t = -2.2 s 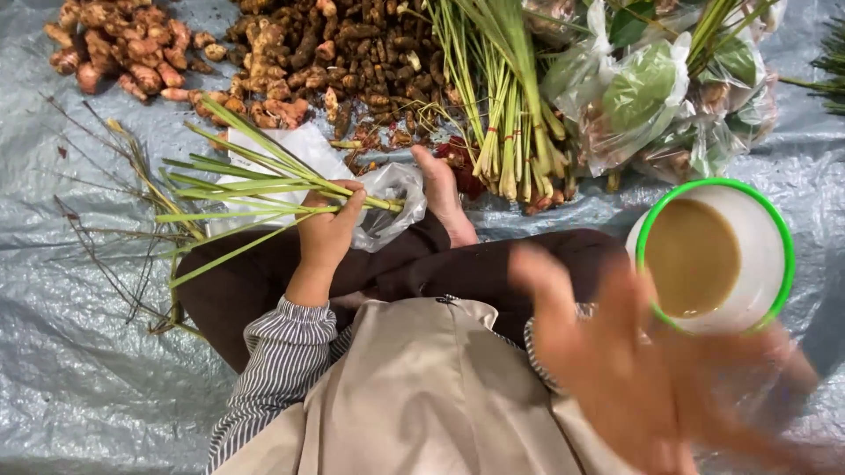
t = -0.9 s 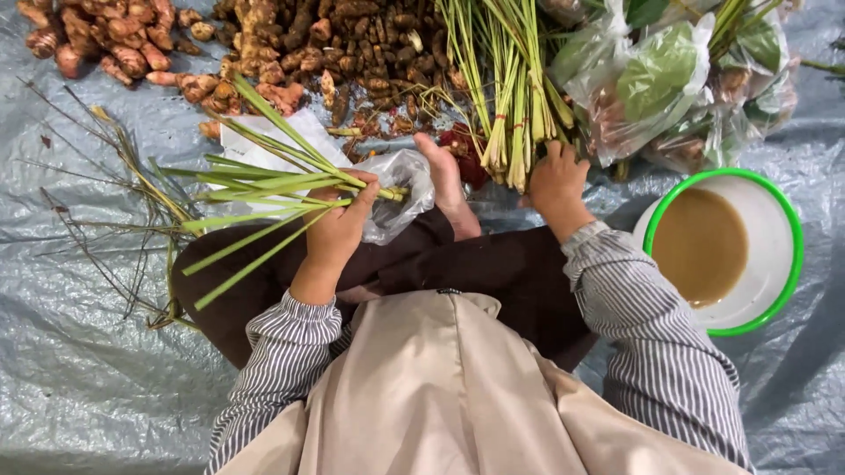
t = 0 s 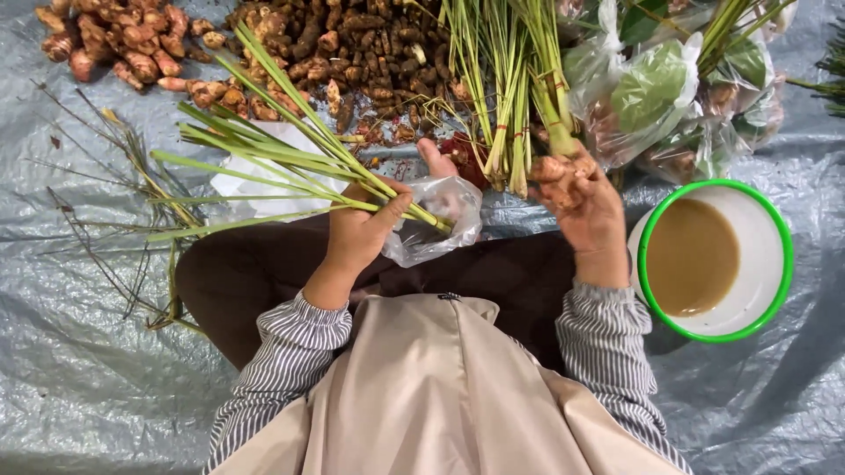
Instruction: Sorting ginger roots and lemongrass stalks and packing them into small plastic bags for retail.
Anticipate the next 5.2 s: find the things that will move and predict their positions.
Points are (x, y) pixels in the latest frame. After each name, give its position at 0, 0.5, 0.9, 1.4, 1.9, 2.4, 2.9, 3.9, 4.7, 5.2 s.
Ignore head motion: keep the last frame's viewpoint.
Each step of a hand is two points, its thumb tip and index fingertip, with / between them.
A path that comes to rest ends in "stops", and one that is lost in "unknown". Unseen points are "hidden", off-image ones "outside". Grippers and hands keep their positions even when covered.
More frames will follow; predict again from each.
small bunch of lemongrass stalks: (314, 174) (318, 179) (315, 187) (312, 185) (312, 179) (317, 186) (314, 181) (314, 188) (308, 191) (309, 193)
small clear plastic bag: (433, 220) (456, 202) (443, 214) (445, 213) (447, 214) (453, 214) (446, 215) stops
knobby pinkish ginger root: (561, 181) (507, 196) (460, 209) (460, 215) (460, 210) (468, 214) (463, 213) stops
large bunch of tied lemongrass bundles: (518, 86) (518, 86) (532, 82) (518, 79) (475, 71) (488, 76) (474, 70) (478, 92) (490, 67) (527, 61)
filled plastic bag of leaves and roots: (640, 100) (640, 100) (640, 100) (640, 100) (640, 100) (640, 100) (640, 100) (640, 114) (622, 120) (622, 120)
right hand: (580, 178)/(578, 166) (442, 225)/(445, 209) (545, 129)/(559, 119) (512, 133)/(549, 120) (473, 156)/(487, 123) (498, 129)/(516, 119) (459, 144)/(485, 119) (536, 125)/(535, 105) (443, 159)/(461, 102) (498, 147)/(509, 107)

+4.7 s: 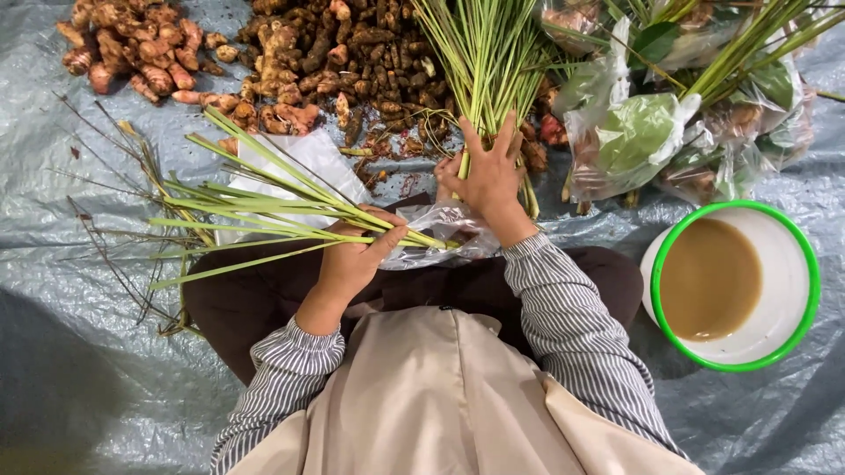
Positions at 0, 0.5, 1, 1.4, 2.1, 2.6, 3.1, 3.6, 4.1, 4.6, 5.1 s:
small bunch of lemongrass stalks: (310, 211) (311, 213) (311, 210) (312, 212) (322, 203) (287, 196) (309, 200) (368, 143) (364, 137) (326, 126) (344, 162)
small clear plastic bag: (442, 236) (444, 237) (447, 233) (448, 234) (451, 236) (423, 222) (428, 240) (421, 283) (407, 263) (414, 255) (415, 245)
small ginger root piece: hidden hidden hidden hidden (529, 132) (421, 224) hidden hidden hidden hidden hidden
large bunch of tied lemongrass bundles: (491, 86) (527, 82) (541, 88) (532, 99) stops
left hand: (405, 231)/(402, 222) (403, 229)/(402, 223) (403, 228)/(402, 222) (405, 229)/(403, 223) (406, 228)/(404, 222) (379, 215)/(378, 210) (387, 224)/(386, 218) (412, 251)/(425, 247) (408, 241)/(409, 227) (399, 219)/(401, 228) (397, 221)/(401, 221)
right hand: (448, 174)/(465, 117) (503, 160)/(514, 120) (528, 140)/(536, 113) (510, 159)/(504, 131) (512, 129)/(524, 106) (424, 237)/(423, 208) (458, 275)/(487, 251) (412, 252)/(390, 236) (416, 225)/(397, 221) (404, 214)/(385, 193) outside

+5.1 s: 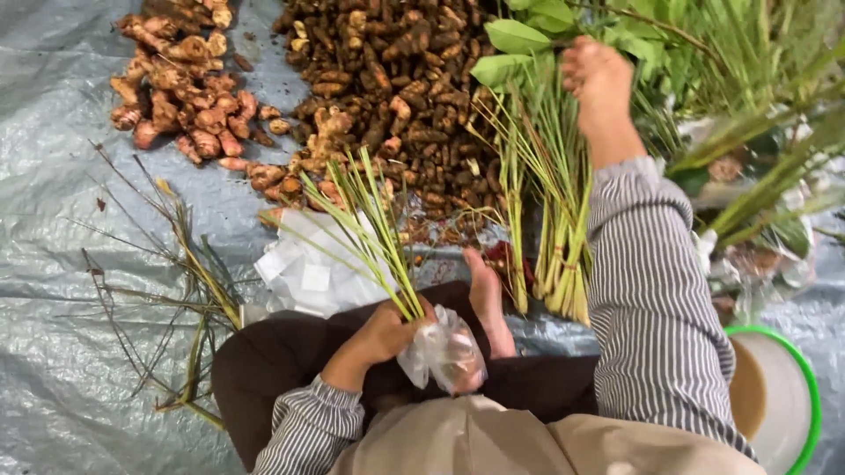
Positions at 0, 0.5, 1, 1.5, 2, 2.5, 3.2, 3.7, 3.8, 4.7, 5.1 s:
small bunch of lemongrass stalks: (383, 257) (375, 263) (372, 260) (372, 255) (392, 263) (406, 260) (390, 275) (404, 273) (394, 277) (379, 285) (395, 250)
small clear plastic bag: (444, 351) (433, 345) (430, 351) (431, 348) (436, 353) (425, 388) (460, 366) (479, 366) (474, 361) (468, 401) (449, 369)
sprig of broad green leaves: (522, 42) (532, 41) (537, 55) (561, 76) (438, 184) (361, 348) (421, 374) (426, 392) (427, 386) (457, 373) (441, 341)
left hand: (429, 324)/(431, 323) (423, 326)/(426, 326) (419, 326)/(422, 328) (421, 319)/(422, 320) (421, 314)/(425, 306) (444, 340)/(443, 316) (454, 372)/(443, 341) (443, 362)/(422, 327) (437, 358)/(404, 336) (478, 412)/(469, 368) (427, 373)/(431, 354)
right hand: (580, 54)/(574, 43) (607, 10)/(597, 8) (606, 24)/(624, 31) (622, 32)/(636, 35) (508, 228)/(518, 237) (436, 367)/(451, 377) (464, 368)/(459, 358) (452, 366)/(450, 347) (447, 373)/(448, 350) (503, 396)/(467, 307) (472, 421)/(481, 366)

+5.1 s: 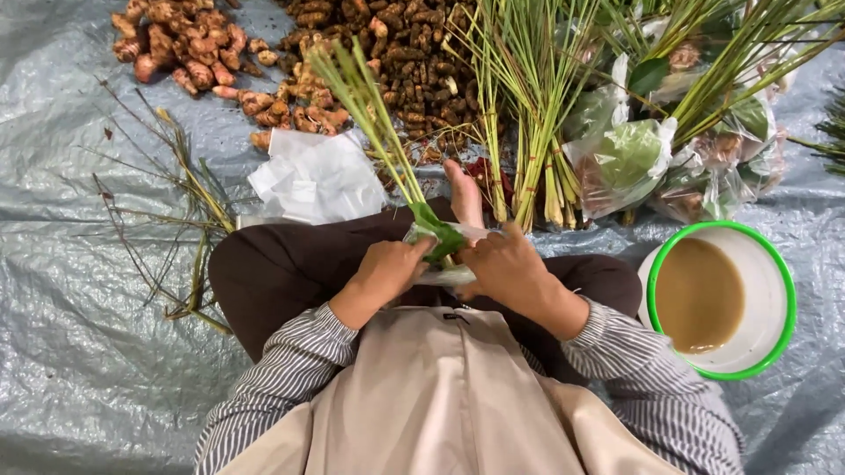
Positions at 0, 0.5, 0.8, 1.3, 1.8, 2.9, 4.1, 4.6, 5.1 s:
small bunch of lemongrass stalks: (387, 145) (442, 122) (439, 127) (533, 122) (419, 140) (416, 126) (396, 127) (408, 132) (399, 134)
small clear plastic bag: (444, 257) (457, 265) (463, 264) (472, 259) (467, 272) (442, 264) (439, 263) (453, 267) (452, 264)
sprig of broad green leaves: (436, 235) (455, 246) (453, 247) (469, 256) (467, 272) (442, 270) hidden (453, 270) (451, 269)
left hand: (423, 262)/(426, 245) (428, 254)/(426, 257) (445, 243)/(432, 247) (458, 227)/(472, 221) (471, 240)/(474, 229) (432, 218)/(435, 210) (438, 214)/(449, 210) (444, 223)/(457, 205) (444, 232)/(456, 215)
right hand: (466, 303)/(474, 253) (469, 290)/(456, 231) (468, 249)/(474, 250) (474, 251)/(462, 220) (461, 220)/(465, 194) (460, 215)/(446, 240) (440, 249)/(432, 227) (451, 224)/(451, 226) (455, 235)/(457, 197)

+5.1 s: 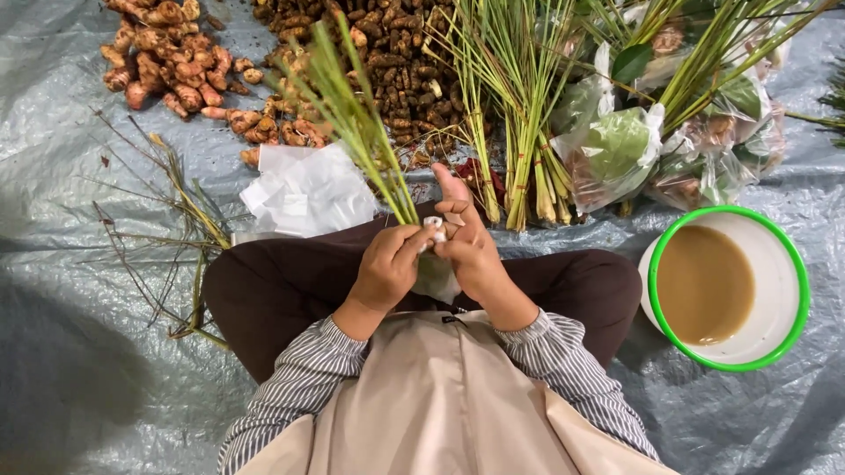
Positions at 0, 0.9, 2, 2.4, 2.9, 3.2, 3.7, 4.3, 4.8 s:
small clear plastic bag: (436, 270) (434, 273) (432, 259) (426, 261) (421, 260) (422, 257) (426, 259) (427, 267) (432, 269)
sprig of broad green leaves: (436, 276) (434, 275) (432, 263) (426, 265) (421, 266) (422, 265) (426, 266) (427, 271) (432, 273)
left hand: (425, 240)/(436, 222) (432, 230)/(435, 229) (430, 216)/(430, 210) (424, 212)/(422, 206) (425, 215)/(421, 209) (418, 208)/(413, 204) (428, 219)/(424, 220) (422, 216)/(423, 218) (433, 226)/(434, 223)
right hand: (437, 241)/(437, 203) (438, 233)/(433, 221) (444, 217)/(441, 210) (431, 226)/(428, 228) (418, 239)/(424, 246) (427, 236)/(427, 236) (431, 236)/(428, 239) (430, 238)/(436, 218) (442, 223)/(440, 233)

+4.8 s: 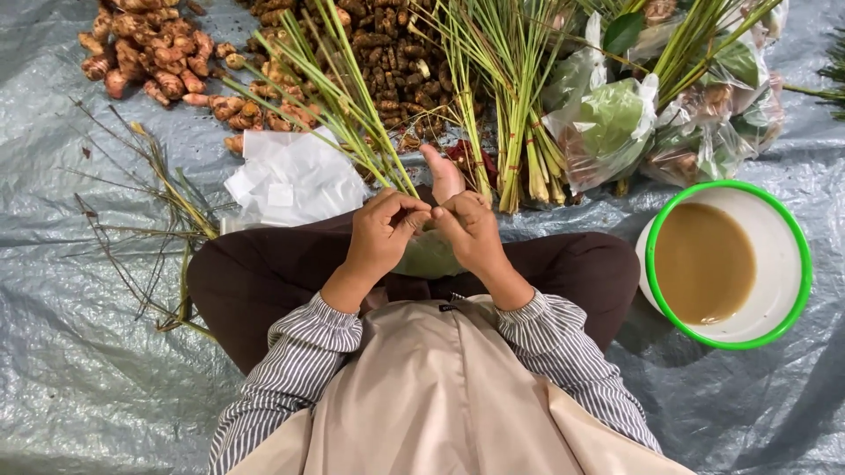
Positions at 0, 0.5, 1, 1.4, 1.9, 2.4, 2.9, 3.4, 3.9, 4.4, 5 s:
small bunch of lemongrass stalks: (363, 125) (380, 117) (402, 107) (389, 116) (394, 127) (361, 134) (353, 129) (346, 139) (335, 153) (344, 148) (343, 144)
small clear plastic bag: (426, 253) (434, 246) (438, 242) (435, 245) (452, 253) (442, 248) (430, 251) stops
sprig of broad green leaves: (426, 257) (434, 251) (438, 249) (435, 252) (452, 258) (443, 252) (438, 255) (441, 258) stops
left hand: (426, 209)/(428, 206) (418, 209)/(415, 180) (436, 206)/(431, 185) (436, 210)/(441, 195) (450, 224)/(459, 206) (423, 213)/(429, 212) (422, 211)/(426, 220) (424, 201)/(426, 222) (422, 204)/(433, 215) (426, 204)/(437, 206) (412, 204)/(423, 205)
right hand: (436, 206)/(434, 217) (465, 188)/(456, 191) (453, 197)/(464, 202) (436, 222)/(437, 211) (453, 198)/(455, 210) (440, 212)/(442, 195) (437, 221)/(435, 219) (434, 212)/(441, 201) (430, 221)/(444, 213) (441, 219)/(445, 204) (433, 221)/(425, 213)

